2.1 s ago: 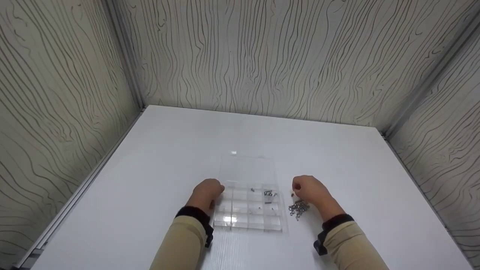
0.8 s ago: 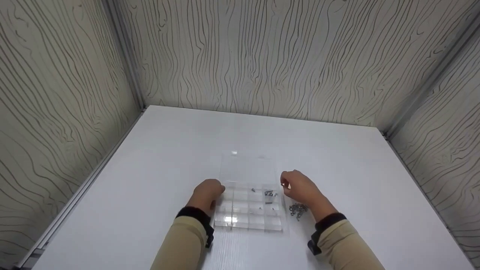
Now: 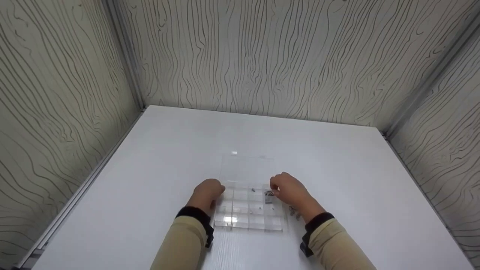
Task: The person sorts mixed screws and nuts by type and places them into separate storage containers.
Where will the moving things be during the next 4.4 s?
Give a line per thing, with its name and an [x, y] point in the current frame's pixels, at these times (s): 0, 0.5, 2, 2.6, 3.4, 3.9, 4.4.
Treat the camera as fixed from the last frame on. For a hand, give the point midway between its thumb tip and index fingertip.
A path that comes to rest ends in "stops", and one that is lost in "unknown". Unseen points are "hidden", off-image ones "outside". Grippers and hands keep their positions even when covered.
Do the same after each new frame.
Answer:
silver metal nut: hidden hidden [294, 193] [275, 190] hidden hidden hidden
right hand: [279, 197] [294, 191] [301, 200] [283, 198] [288, 193] [302, 193] [304, 200]

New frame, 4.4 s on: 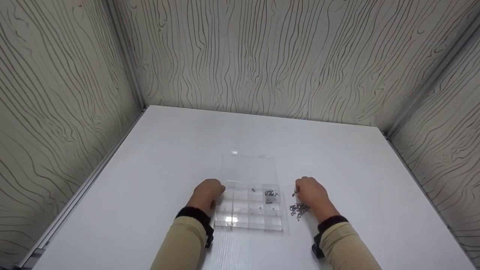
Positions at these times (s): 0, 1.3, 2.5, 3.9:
silver metal nut: [295, 193] [274, 189] hidden hidden
right hand: [305, 199] [280, 196] [303, 190] unknown

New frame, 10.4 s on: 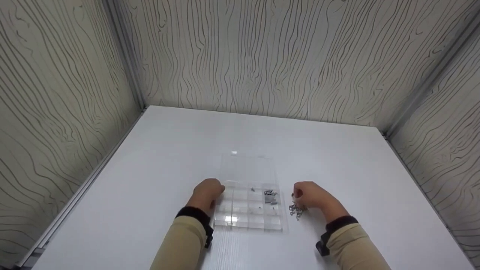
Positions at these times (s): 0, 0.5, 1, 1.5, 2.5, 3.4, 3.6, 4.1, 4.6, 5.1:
silver metal nut: [294, 198] [289, 196] [272, 192] [263, 188] hidden hidden hidden hidden hidden hidden
silver metal nut: hidden hidden hidden hidden hidden [301, 201] [299, 196] [276, 185] [259, 187] [265, 188]
right hand: [302, 206] [296, 203] [279, 198] [269, 194] [301, 202] [309, 207] [306, 204] [282, 193] [266, 194] [270, 194]

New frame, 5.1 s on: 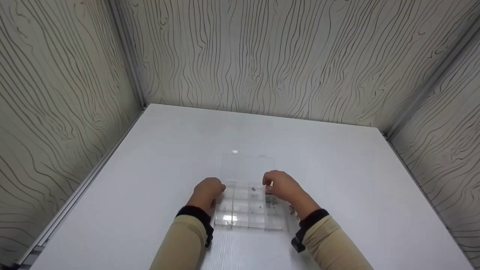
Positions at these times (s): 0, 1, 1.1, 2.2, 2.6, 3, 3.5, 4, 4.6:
silver metal nut: hidden hidden [302, 200] [280, 190] [271, 190] hidden hidden hidden hidden
right hand: [271, 193] [309, 208] [309, 210] [286, 197] [278, 197] [285, 193] [303, 202] [302, 208] [298, 203]

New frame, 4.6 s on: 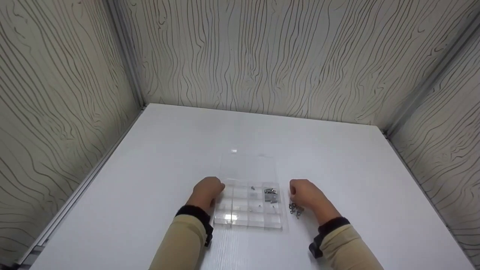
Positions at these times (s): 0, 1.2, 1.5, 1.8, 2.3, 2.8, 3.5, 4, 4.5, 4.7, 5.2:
small dark metal fastener: [291, 196] [272, 212] stops
small dark metal fastener: hidden hidden hidden hidden [294, 194] [293, 194] [275, 207] [276, 212] stops
right hand: [297, 202] [287, 203] [301, 200] [308, 199] [301, 201] [300, 201] [283, 213] [283, 214] [296, 205] [303, 208] [303, 213]

